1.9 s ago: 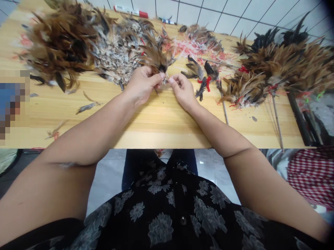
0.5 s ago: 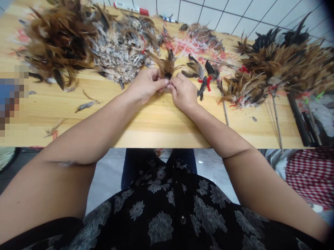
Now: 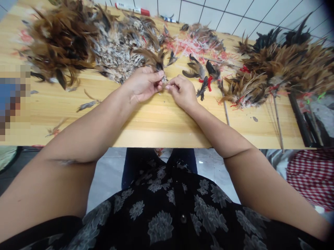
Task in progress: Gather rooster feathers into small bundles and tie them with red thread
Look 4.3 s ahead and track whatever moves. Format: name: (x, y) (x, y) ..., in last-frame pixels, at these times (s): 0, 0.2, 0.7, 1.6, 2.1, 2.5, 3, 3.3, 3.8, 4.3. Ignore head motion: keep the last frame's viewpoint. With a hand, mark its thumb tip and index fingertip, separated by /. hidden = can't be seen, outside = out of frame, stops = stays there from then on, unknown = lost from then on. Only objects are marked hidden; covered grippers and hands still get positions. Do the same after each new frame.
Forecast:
small bundle of brown rooster feathers: (157, 62) (158, 64) (161, 65) (168, 67) (169, 66) (164, 67) (162, 68) (165, 70) (174, 62) (179, 59)
left hand: (170, 71)/(157, 76) (172, 73)/(160, 79) (173, 76)/(161, 80) (178, 82)/(166, 77) (180, 81)/(167, 80) (177, 82)/(166, 80) (175, 86)/(165, 80) (176, 88)/(168, 80) (157, 61)/(146, 58) (150, 71)/(138, 69)
right hand: (162, 85)/(163, 87) (162, 84)/(164, 88) (162, 84)/(164, 88) (155, 77)/(169, 87) (161, 77)/(171, 89) (157, 76)/(167, 89) (155, 84)/(168, 94) (162, 87)/(167, 94) (167, 78)/(175, 83) (172, 75)/(176, 82)

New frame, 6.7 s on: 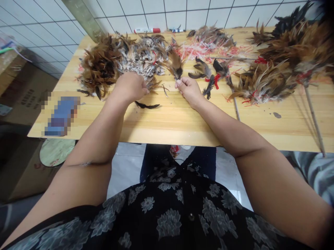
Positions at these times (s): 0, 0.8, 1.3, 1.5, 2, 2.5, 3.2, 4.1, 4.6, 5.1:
small bundle of brown rooster feathers: (175, 65) (179, 63) (171, 72) (171, 72) (178, 68) (186, 63) (185, 64) (181, 67) (175, 73) (175, 74)
tuft of brown feathers: (152, 84) (164, 68) hidden hidden hidden hidden hidden hidden hidden hidden
left hand: (145, 92)/(145, 93) (175, 77)/(161, 80) (176, 81)/(166, 85) (176, 83)/(166, 86) (171, 77)/(161, 80) (176, 93)/(173, 93) (167, 87)/(164, 85) (174, 88)/(170, 89) stops
right hand: (168, 72)/(177, 87) (170, 75)/(177, 87) (167, 80)/(176, 90) (164, 83)/(176, 91) (169, 78)/(176, 88) (173, 72)/(183, 84) (177, 74)/(180, 88) (174, 77)/(179, 90) (166, 85)/(176, 93) (166, 89)/(177, 95)

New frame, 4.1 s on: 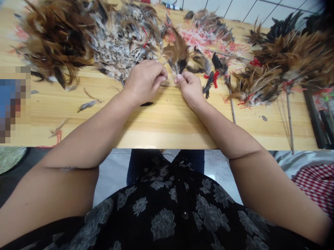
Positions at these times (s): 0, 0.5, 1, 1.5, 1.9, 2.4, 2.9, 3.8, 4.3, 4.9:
small bundle of brown rooster feathers: (178, 56) (171, 63) (172, 64) (181, 52) (170, 61) (167, 64) (153, 61) (158, 60) (155, 61) (154, 59)
left hand: (169, 81)/(164, 81) (170, 83)/(164, 84) (169, 83)/(165, 85) (163, 71)/(158, 72) (171, 82)/(169, 86) (181, 77)/(165, 84) (167, 68)/(159, 76) (173, 75)/(161, 82) (169, 71)/(161, 78) (172, 72)/(156, 80)
right hand: (169, 68)/(174, 84) (159, 76)/(170, 86) (159, 82)/(171, 89) (163, 66)/(177, 81) (158, 77)/(173, 90) (159, 81)/(171, 94) (157, 82)/(166, 90) (158, 84)/(163, 91) (155, 80)/(167, 89) (156, 79)/(165, 86)

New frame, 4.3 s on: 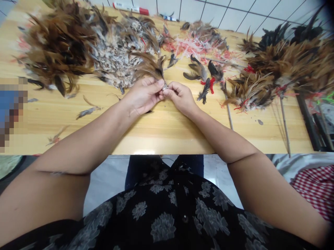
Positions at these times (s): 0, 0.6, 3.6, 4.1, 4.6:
small bundle of brown rooster feathers: (153, 69) (152, 67) hidden hidden (181, 58)
tan feather with white down: hidden hidden (141, 78) (150, 77) (158, 85)
left hand: (166, 78)/(159, 85) (170, 79)/(154, 86) (138, 79)/(135, 78) (152, 72)/(141, 64) (158, 84)/(153, 82)

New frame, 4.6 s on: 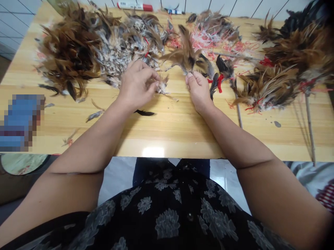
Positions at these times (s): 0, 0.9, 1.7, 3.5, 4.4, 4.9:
small bundle of brown rooster feathers: (185, 56) (180, 56) (179, 56) (175, 66) (177, 63) (174, 65)
tan feather with white down: (162, 85) (163, 85) (162, 77) (164, 79) (167, 84) (169, 84)
left hand: (162, 84)/(157, 83) (156, 80)/(154, 80) (163, 77)/(155, 78) (168, 81)/(164, 76) (178, 88)/(169, 82) (176, 87)/(169, 81)
right hand: (181, 69)/(182, 85) (178, 68)/(181, 86) (179, 70)/(180, 86) (167, 77)/(171, 89) (168, 75)/(173, 88) (168, 78)/(172, 90)

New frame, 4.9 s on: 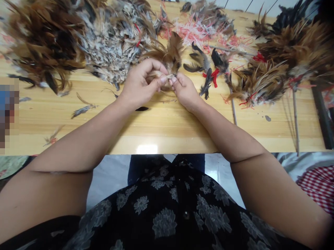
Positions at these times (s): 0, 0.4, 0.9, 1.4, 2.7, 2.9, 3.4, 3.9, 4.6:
small bundle of brown rooster feathers: (169, 57) (168, 58) (163, 62) (165, 63) (165, 65) (162, 68) (158, 68) (153, 68) (146, 61)
left hand: (172, 80)/(164, 74) (170, 80)/(162, 78) (165, 79)/(158, 82) (166, 76)/(160, 65) (173, 78)/(165, 89) (176, 73)/(165, 89) (172, 81)/(161, 89) (172, 82)/(158, 82) (166, 75)/(157, 81)
right hand: (163, 71)/(167, 85) (163, 72)/(167, 86) (155, 79)/(163, 91) (157, 78)/(165, 91) (153, 86)/(170, 94) (158, 87)/(168, 95) (154, 87)/(166, 96) (150, 89)/(166, 97) (152, 83)/(164, 89)

